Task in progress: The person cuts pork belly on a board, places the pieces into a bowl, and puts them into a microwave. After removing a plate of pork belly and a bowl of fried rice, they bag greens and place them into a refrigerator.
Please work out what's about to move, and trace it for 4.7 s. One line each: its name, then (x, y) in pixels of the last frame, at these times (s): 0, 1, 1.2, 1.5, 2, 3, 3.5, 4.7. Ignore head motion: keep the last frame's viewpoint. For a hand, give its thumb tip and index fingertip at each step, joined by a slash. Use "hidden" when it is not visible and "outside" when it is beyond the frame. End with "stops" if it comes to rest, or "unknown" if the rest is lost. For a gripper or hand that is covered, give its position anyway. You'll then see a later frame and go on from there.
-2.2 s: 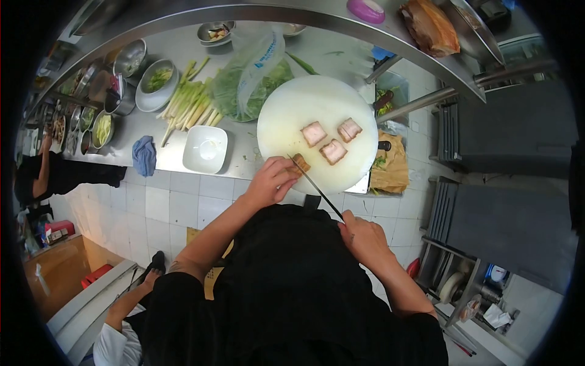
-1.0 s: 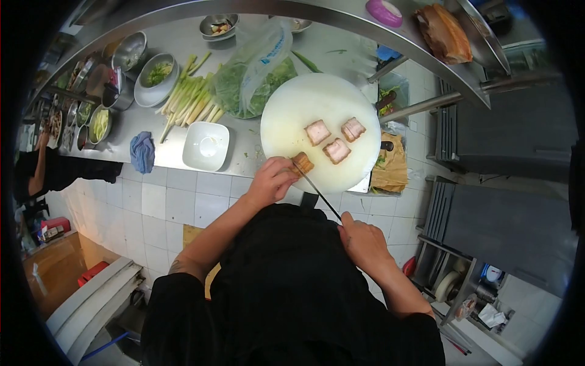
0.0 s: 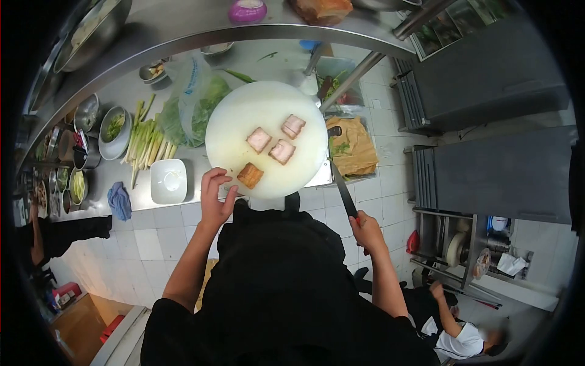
red-handled knife: (346, 195) (337, 163) stops
golden-skinned pork belly piece: (250, 176) (250, 176) (249, 177) (251, 155) (258, 140) (280, 144) stops
left hand: (235, 186)/(229, 179) (249, 196)/(235, 171) (252, 191)/(237, 170) (253, 168)/(239, 150) (259, 152)/(249, 132) (281, 162)/(271, 151) stops
right hand: (352, 219)/(358, 223) (275, 183)/(266, 169) (263, 186)/(251, 168) (272, 159)/(255, 144) (276, 139)/(262, 130) (294, 135)/(282, 129) (303, 144)/(289, 137) (304, 150)/(287, 137)

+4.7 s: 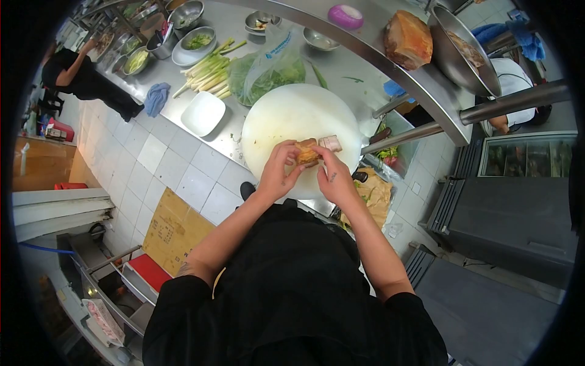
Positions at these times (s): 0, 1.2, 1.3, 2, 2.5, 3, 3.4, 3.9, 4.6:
golden-skinned pork belly piece: (306, 152) (332, 141) (332, 139) (242, 120) (205, 115) (194, 112) (197, 114) stops
left hand: (301, 167)/(298, 151) (326, 155)/(325, 133) (328, 152)/(325, 131) (241, 140)/(227, 106) (198, 124)/(196, 101) (182, 115)/(183, 103) (186, 116)/(186, 107) (187, 118)/(187, 111) (186, 118)/(186, 112)
right hand: (323, 169)/(317, 147) (349, 159)/(345, 131) (350, 156)/(345, 129) (253, 128)/(240, 99) (204, 113)/(207, 102) (199, 114)/(196, 102) (202, 116)/(197, 105) (202, 118)/(197, 110) (202, 118)/(196, 110)

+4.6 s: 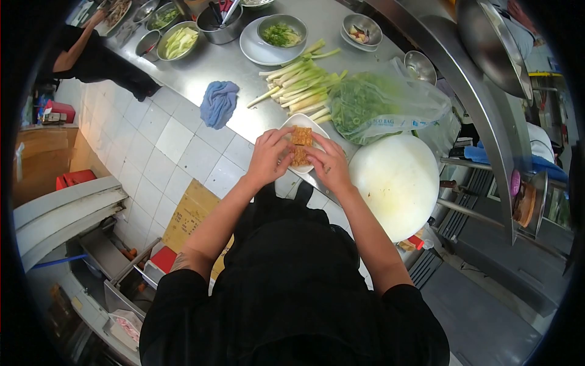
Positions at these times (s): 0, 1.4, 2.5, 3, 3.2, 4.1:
golden-skinned pork belly piece: (301, 151) (299, 150) (301, 148) (296, 148) (279, 146) (51, 127)
white square bowl: (302, 143) (302, 143) (302, 143) (296, 144) (279, 141) (50, 126)
left hand: (290, 155)/(292, 148) (289, 155)/(295, 150) (260, 156)/(259, 142) (201, 250)/(200, 248) (200, 263)/(200, 263) (96, 211)/(98, 214)
right hand: (314, 159)/(307, 148) (311, 160)/(305, 147) (329, 145)/(332, 137) (321, 142)/(320, 137) (307, 139)/(307, 132) (52, 111)/(54, 113)

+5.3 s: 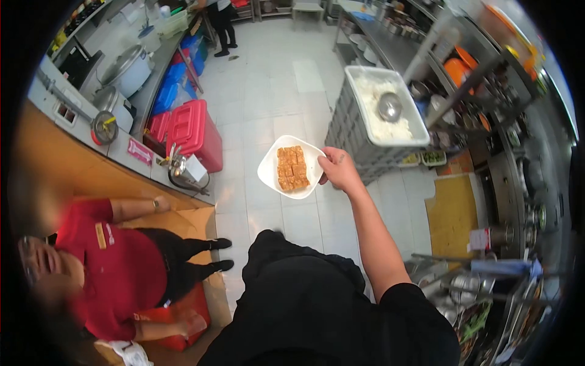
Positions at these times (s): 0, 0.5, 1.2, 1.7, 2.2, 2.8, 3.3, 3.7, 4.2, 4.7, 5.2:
golden-skinned pork belly piece: (292, 170) (263, 69) (209, 31) (187, 32) (175, 34) (169, 44) (173, 44) (173, 42) (176, 40) stops
white square bowl: (292, 167) (261, 65) (208, 29) (185, 31) (173, 33) (167, 43) (171, 43) (171, 41) (174, 39) stops
black microwave door: hidden (54, 92) (54, 92) (54, 92) (56, 93) (50, 107) stops
plate of pork belly slabs: hidden hidden hidden hidden (64, 80) (64, 80) (55, 101) (53, 103) (54, 101) (52, 106) (49, 111)
left hand: (238, 280)/(238, 278) (191, 117)/(189, 117) (118, 49)/(105, 50) (101, 52)/(89, 64) (92, 54)/(88, 46) (73, 68)/(67, 78) (54, 104)/(52, 109) (51, 107)/(50, 112) (52, 103)/(48, 111) (49, 112)/(48, 118) (48, 116)/(46, 123)
right hand: (319, 158)/(313, 158) (282, 60)/(279, 64) (217, 21)/(215, 24) (191, 23)/(190, 26) (175, 26)/(174, 29) (170, 34)/(170, 38) (176, 35)/(176, 38) (177, 33)/(177, 37) (180, 31)/(180, 34) stops

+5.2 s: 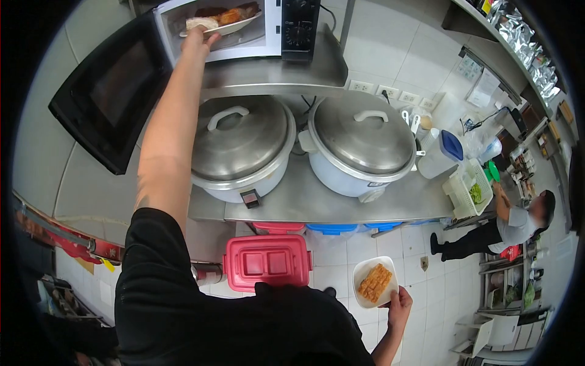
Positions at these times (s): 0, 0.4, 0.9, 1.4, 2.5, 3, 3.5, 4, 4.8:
golden-skinned pork belly piece: (375, 283) (376, 280) (386, 282) (409, 284) (470, 285) (474, 266) (463, 241) (446, 230) (420, 230)
white square bowl: (375, 282) (377, 278) (386, 281) (409, 282) (470, 284) (474, 265) (463, 240) (445, 229) (419, 230)
plate of pork belly slabs: (221, 21) (217, 23) (208, 33) (229, 105) (428, 217) (413, 209) (413, 198) stops
glass microwave turntable: (238, 38) (238, 38) (238, 38) (238, 38) (238, 38) (238, 38) (238, 38) (238, 38) (222, 40)
left hand: (206, 29)/(204, 30) (199, 31)/(198, 32) (181, 49)/(181, 46) (179, 143)/(181, 133) (409, 234)/(410, 228) (399, 225)/(398, 223) (403, 219)/(400, 220) (248, 99)/(243, 97) (218, 49)/(201, 41)
right hand: (394, 290)/(389, 287) (397, 285)/(392, 281) (405, 286)/(400, 283) (428, 285)/(422, 282) (480, 291)/(476, 288) (483, 271)/(479, 268) (475, 244)/(471, 241) (460, 233)/(455, 232) (435, 236)/(430, 233)

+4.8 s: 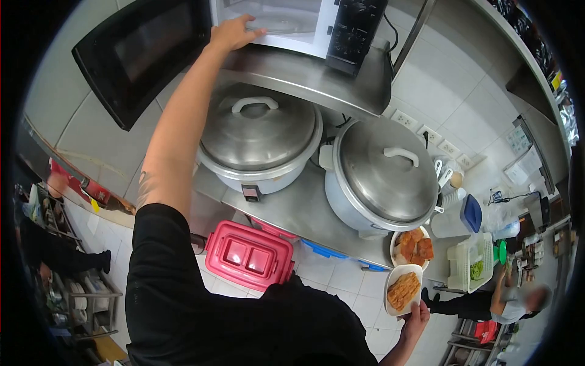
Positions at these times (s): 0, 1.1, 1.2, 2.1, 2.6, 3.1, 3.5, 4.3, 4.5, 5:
glass microwave turntable: (272, 25) (281, 26) (281, 26) (278, 30) (278, 27) (282, 27) stops
left hand: (265, 33)/(251, 19) (257, 26)/(247, 19) (258, 24)/(248, 18) (257, 31)/(247, 24) (255, 29)/(247, 23) (257, 33)/(251, 27) (260, 33)/(251, 26) (266, 35)/(266, 28) (262, 32)/(260, 26) (258, 34)/(255, 28)

